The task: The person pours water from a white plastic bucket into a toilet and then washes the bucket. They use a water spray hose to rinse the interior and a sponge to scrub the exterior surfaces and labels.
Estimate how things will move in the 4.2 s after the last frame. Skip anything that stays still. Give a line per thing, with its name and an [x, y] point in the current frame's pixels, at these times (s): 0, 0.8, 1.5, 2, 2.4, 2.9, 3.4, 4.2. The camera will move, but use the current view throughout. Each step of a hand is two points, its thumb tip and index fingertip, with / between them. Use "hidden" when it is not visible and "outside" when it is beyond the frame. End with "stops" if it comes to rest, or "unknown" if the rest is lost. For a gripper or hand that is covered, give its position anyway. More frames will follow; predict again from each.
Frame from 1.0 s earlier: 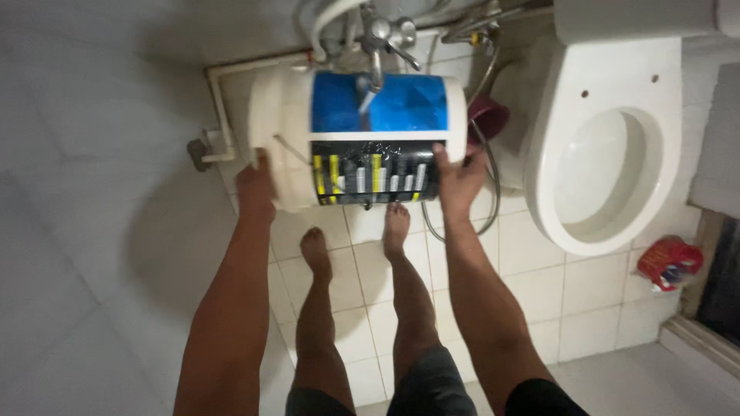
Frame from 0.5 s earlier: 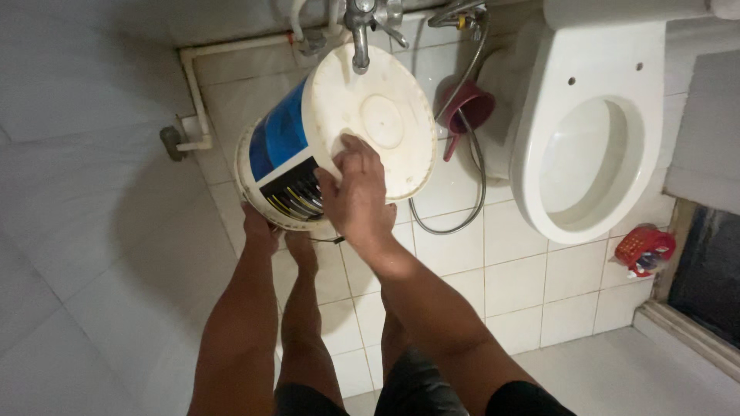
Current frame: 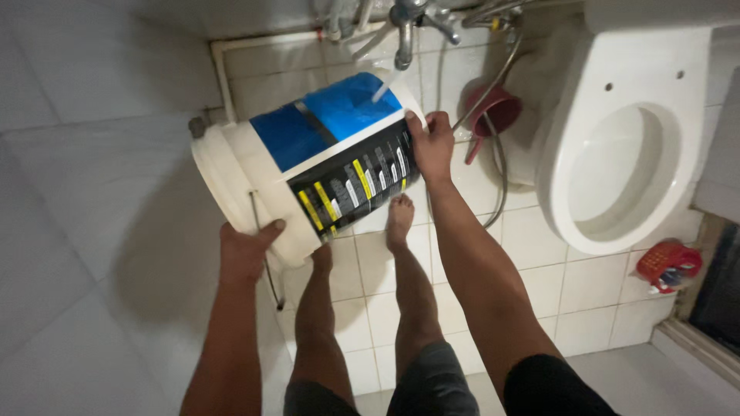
white plastic bucket with blue and black label: [310, 168] [328, 135] [335, 145] [353, 160] [352, 194] [365, 215] [285, 181] [228, 163]
dark red plastic mug: [490, 111] [490, 111] [490, 111] [490, 111] [490, 111] [490, 111] [482, 113] [474, 158]
left hand: [280, 223]/[266, 209] [361, 211]/[371, 199] [353, 228]/[364, 211] [353, 241]/[349, 223] [279, 220]/[272, 199] [265, 210]/[271, 204] [291, 238]/[277, 219] [319, 199]/[287, 172]
right hand: [410, 114]/[424, 123] [383, 176]/[398, 153] [471, 150]/[508, 124] [452, 154]/[483, 144] [442, 173]/[448, 152] [429, 182]/[442, 149] [458, 155]/[485, 139] [460, 181]/[470, 175]

